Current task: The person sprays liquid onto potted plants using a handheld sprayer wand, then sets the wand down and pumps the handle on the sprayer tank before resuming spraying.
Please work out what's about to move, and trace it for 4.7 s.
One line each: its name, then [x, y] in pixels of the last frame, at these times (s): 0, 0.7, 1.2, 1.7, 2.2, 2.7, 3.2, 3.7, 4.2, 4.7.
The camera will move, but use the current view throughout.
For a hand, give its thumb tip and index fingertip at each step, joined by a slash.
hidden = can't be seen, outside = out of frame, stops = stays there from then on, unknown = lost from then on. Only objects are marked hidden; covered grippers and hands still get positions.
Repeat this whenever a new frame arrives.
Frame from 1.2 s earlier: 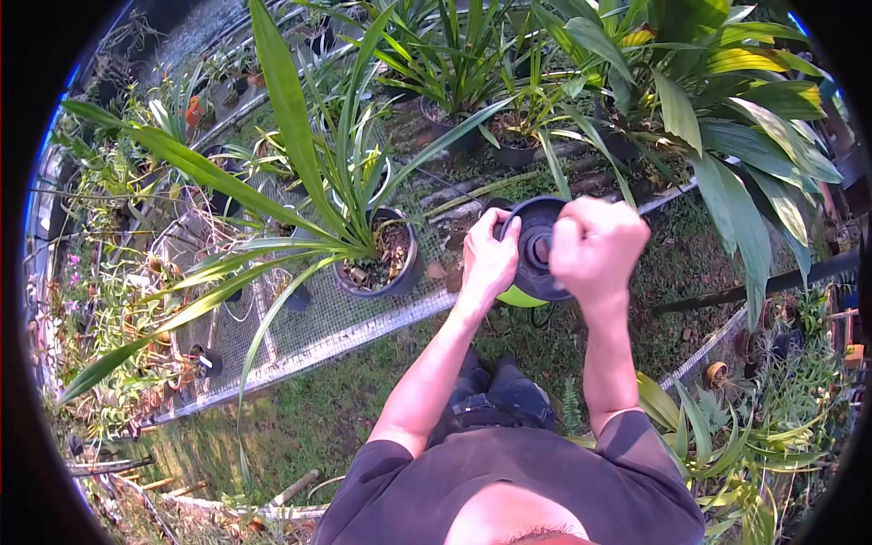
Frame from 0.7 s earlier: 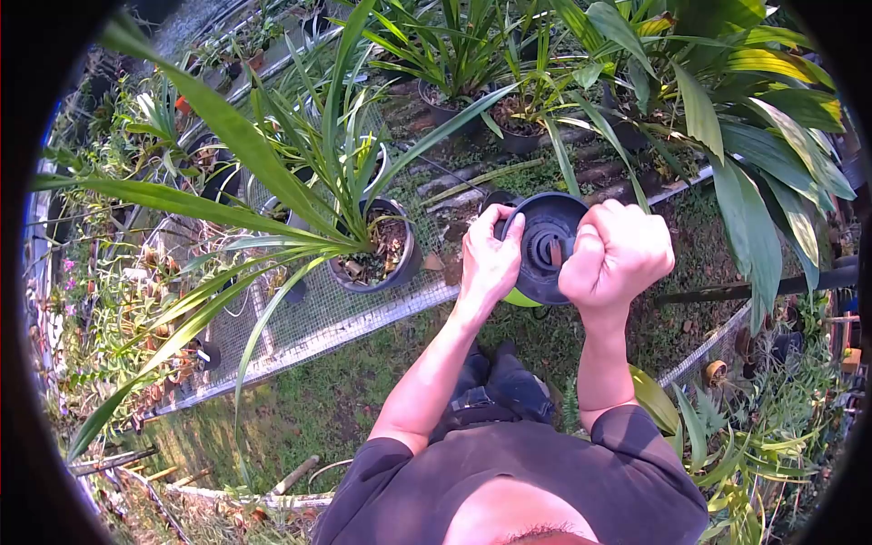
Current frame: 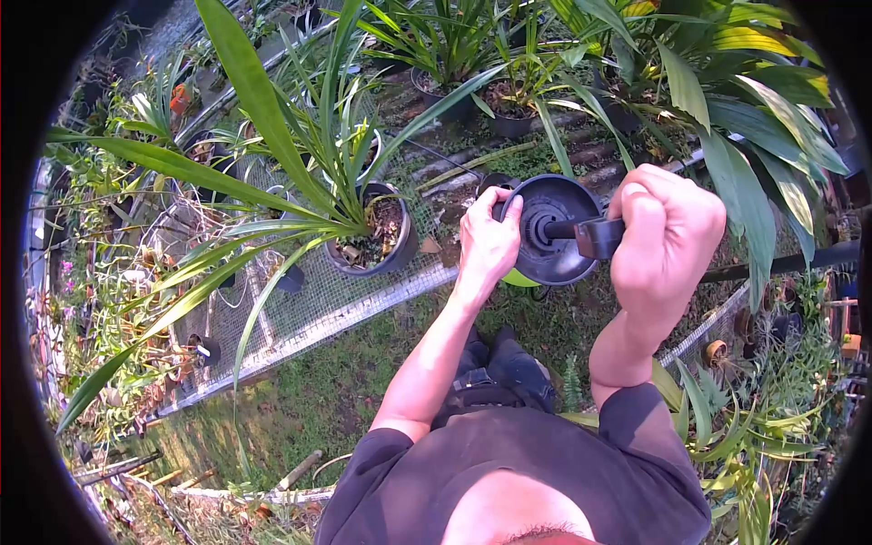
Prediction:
green pump sprayer tank with black top: [548, 234] [540, 216] [481, 286] [463, 275] [462, 287] [472, 299] [492, 278] [504, 267] [483, 257] [464, 257]
black sprayer wand with hose: hidden [462, 145] [462, 145] [478, 163] [514, 226] outside outside outside [341, 543] [272, 502]
left hand: [517, 198]/[515, 203] [522, 206]/[522, 205] [437, 283]/[451, 246] [420, 276]/[430, 242] [418, 277]/[435, 248] [437, 267]/[460, 257] [454, 245]/[478, 230] [466, 240]/[486, 226] [440, 235]/[461, 222] [416, 238]/[437, 218]
right hand: [635, 194]/[630, 212] [541, 213]/[553, 222] [533, 216]/[539, 215] [498, 195]/[510, 187] [528, 298]/[529, 285] [563, 381]/[552, 381] [617, 369]/[590, 380] [567, 379]/[552, 395] [519, 367]/[522, 384] [501, 353]/[508, 380]

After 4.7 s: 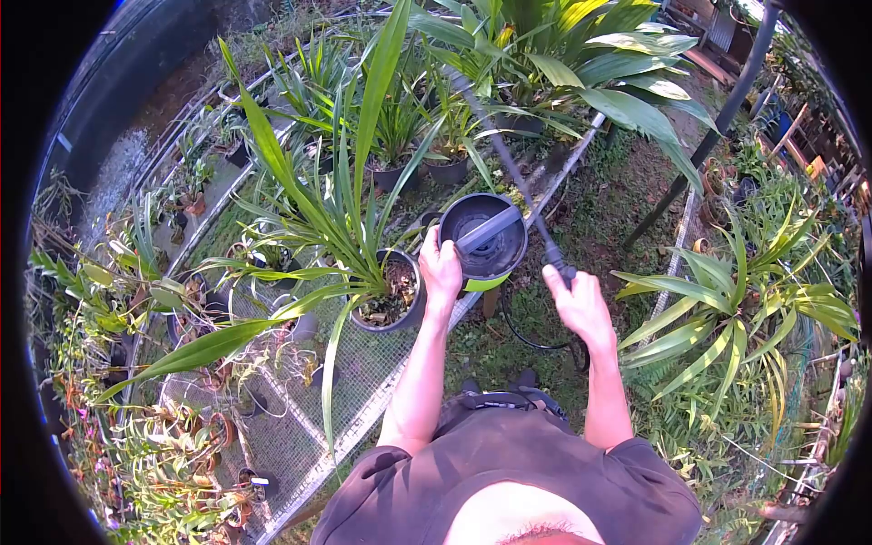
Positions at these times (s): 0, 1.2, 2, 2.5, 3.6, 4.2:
green pump sprayer tank with black top: [482, 241] [477, 241] [493, 231] [481, 222] [511, 230] [479, 221]
black sprayer wand with hose: [518, 184] [500, 282] [668, 186] [637, 157] [626, 132] [592, 63]
left hand: [444, 243]/[451, 225] [443, 245]/[443, 232] [463, 227]/[468, 229] [450, 210]/[452, 210] [485, 214]/[490, 212] [450, 207]/[455, 204]
right hand: [546, 267]/[561, 296] [580, 350]/[604, 349] [623, 244]/[628, 263] [610, 222]/[616, 243] [602, 223]/[608, 249] [587, 146]/[600, 169]

